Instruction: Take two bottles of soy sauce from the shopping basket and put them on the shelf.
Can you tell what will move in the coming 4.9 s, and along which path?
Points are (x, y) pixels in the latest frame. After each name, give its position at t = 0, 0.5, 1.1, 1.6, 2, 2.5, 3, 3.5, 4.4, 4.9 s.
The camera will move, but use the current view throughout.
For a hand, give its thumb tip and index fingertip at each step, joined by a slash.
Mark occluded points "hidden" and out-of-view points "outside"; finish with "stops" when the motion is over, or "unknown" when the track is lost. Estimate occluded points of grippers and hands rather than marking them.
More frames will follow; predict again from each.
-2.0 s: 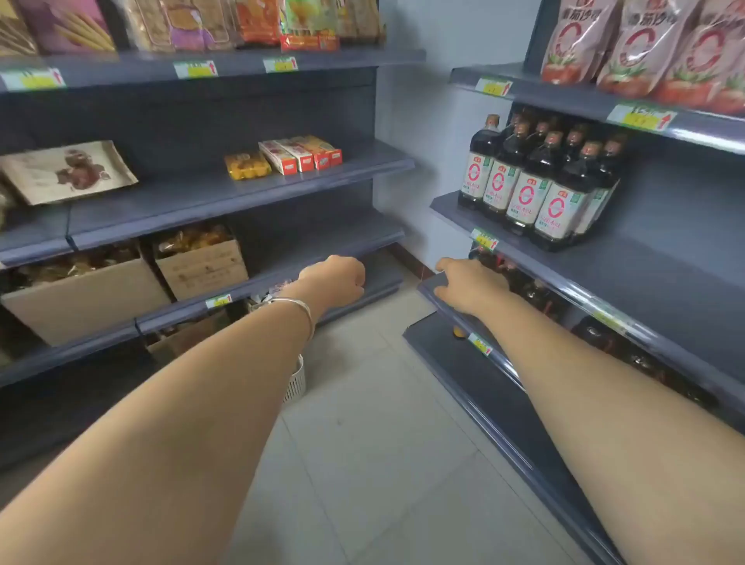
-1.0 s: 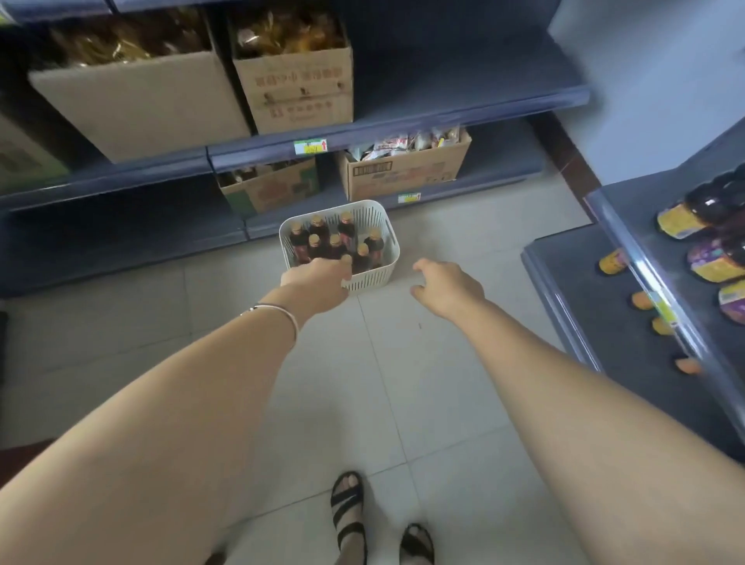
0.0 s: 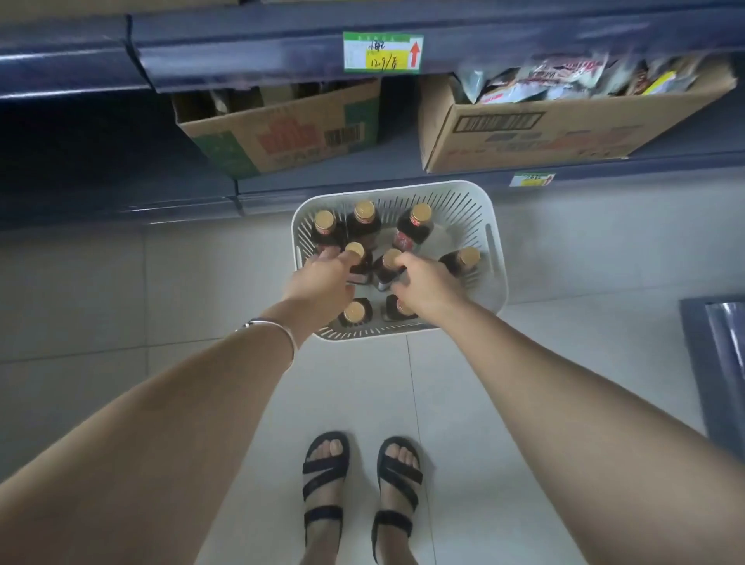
red-label soy sauce bottle: (357, 261) (357, 261) (350, 269) (355, 239) (457, 180) hidden hidden hidden hidden hidden
red-label soy sauce bottle: (388, 267) (388, 267) (383, 266) (401, 234) (584, 151) hidden hidden hidden hidden hidden
left hand: (347, 283)/(356, 255) (365, 270)/(366, 243) (370, 277)/(355, 249) (374, 238)/(357, 212) (487, 139)/(449, 124) unknown
right hand: (393, 282)/(390, 261) (391, 271)/(392, 246) (379, 284)/(378, 258) (386, 229)/(406, 217) (533, 103)/(558, 105) unknown

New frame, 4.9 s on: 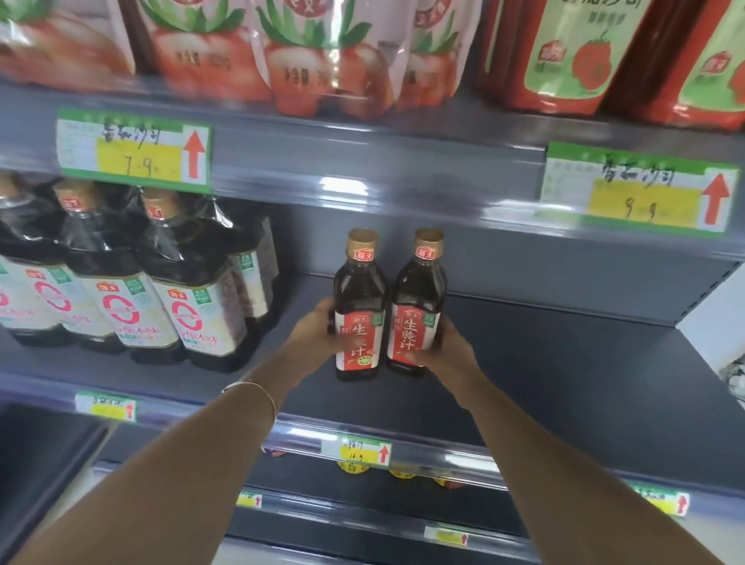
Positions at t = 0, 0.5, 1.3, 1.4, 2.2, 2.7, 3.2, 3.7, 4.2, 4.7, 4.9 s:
red-label soy sauce bottle: (359, 309) (357, 301) (365, 281) (364, 280) (367, 263) stops
red-label soy sauce bottle: (416, 305) (388, 266) (393, 245) stops
left hand: (362, 343)/(352, 309) (357, 327)/(356, 295) (369, 314)/(360, 282) (366, 316)/(349, 270) outside unknown
right hand: (402, 358)/(417, 328) (370, 287)/(379, 281) (387, 317)/(395, 305) (388, 320)/(397, 304) outside outside outside outside outside outside outside

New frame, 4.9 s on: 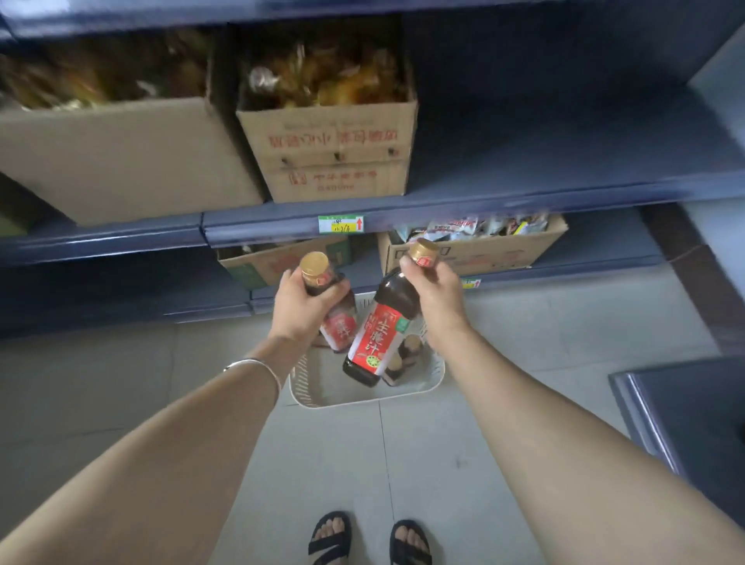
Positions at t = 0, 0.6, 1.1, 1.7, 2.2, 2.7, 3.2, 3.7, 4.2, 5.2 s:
red-label soy sauce bottle: (331, 303) (530, 466) hidden hidden hidden hidden hidden hidden hidden hidden
red-label soy sauce bottle: (388, 317) (658, 461) hidden hidden hidden hidden hidden hidden hidden hidden
left hand: (356, 284)/(337, 282) (604, 410)/(603, 385) unknown
right hand: (397, 260)/(404, 264) (710, 336)/(723, 307) unknown

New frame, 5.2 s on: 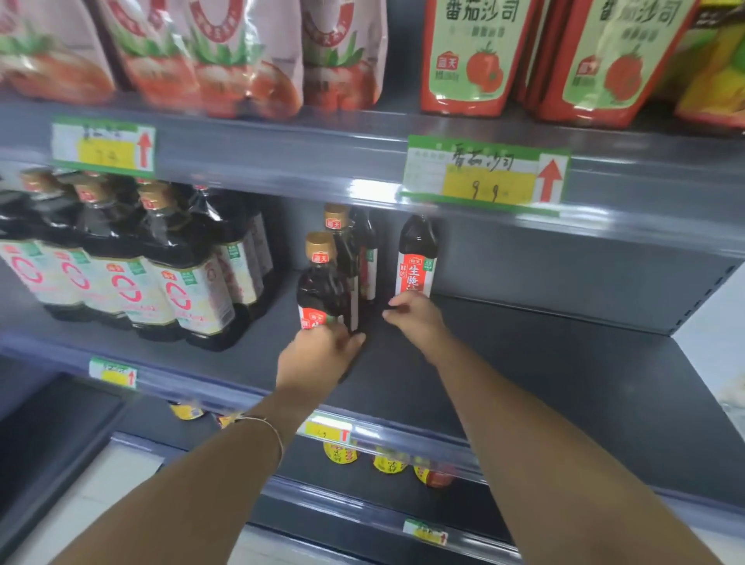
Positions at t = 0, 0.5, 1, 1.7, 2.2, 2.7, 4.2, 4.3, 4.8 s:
left hand: (360, 334)/(337, 356) (358, 320)/(303, 273) (356, 318)/(303, 278) (169, 488)/(171, 462) outside unknown
right hand: (385, 313)/(391, 304) (348, 294)/(350, 280) (347, 310)/(351, 278) (263, 420)/(284, 390) outside outside outside outside outside

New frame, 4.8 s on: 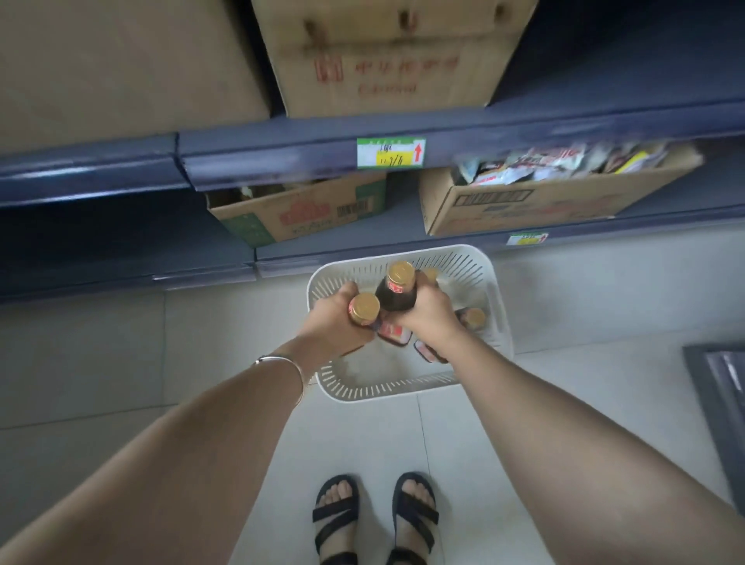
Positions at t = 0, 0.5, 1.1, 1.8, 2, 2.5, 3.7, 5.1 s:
red-label soy sauce bottle: (396, 303) (681, 245) hidden hidden hidden hidden hidden hidden
right hand: (381, 314)/(401, 287) (585, 282)/(609, 211) unknown

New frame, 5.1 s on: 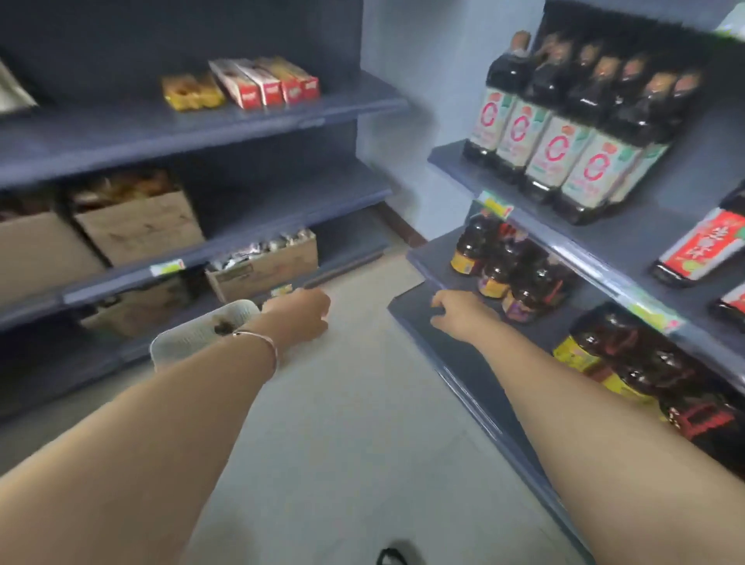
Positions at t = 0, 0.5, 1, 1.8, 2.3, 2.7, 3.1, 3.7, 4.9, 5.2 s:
red-label soy sauce bottle: (234, 351) (234, 351) (234, 351) (240, 352) (227, 351) (218, 347) (189, 301) (146, 243) (651, 301) outside
red-label soy sauce bottle: (247, 339) (247, 339) (247, 339) (246, 335) (245, 338) (241, 334) (220, 299) (204, 243) (741, 330) outside
left hand: (323, 318)/(325, 311) (209, 325)/(207, 325) (177, 337)/(179, 336) (242, 357)/(241, 345) (234, 356)/(228, 343) (228, 350)/(222, 345) (201, 301)/(196, 298) (161, 242)/(160, 241) (675, 321)/(703, 303) outside
right hand: (436, 318)/(436, 309) (276, 306)/(274, 298) (224, 318)/(226, 316) (252, 341)/(249, 328) (245, 347)/(246, 333) (239, 339)/(246, 330) (214, 305)/(224, 298) (202, 250)/(215, 241) (711, 334)/(734, 322) outside

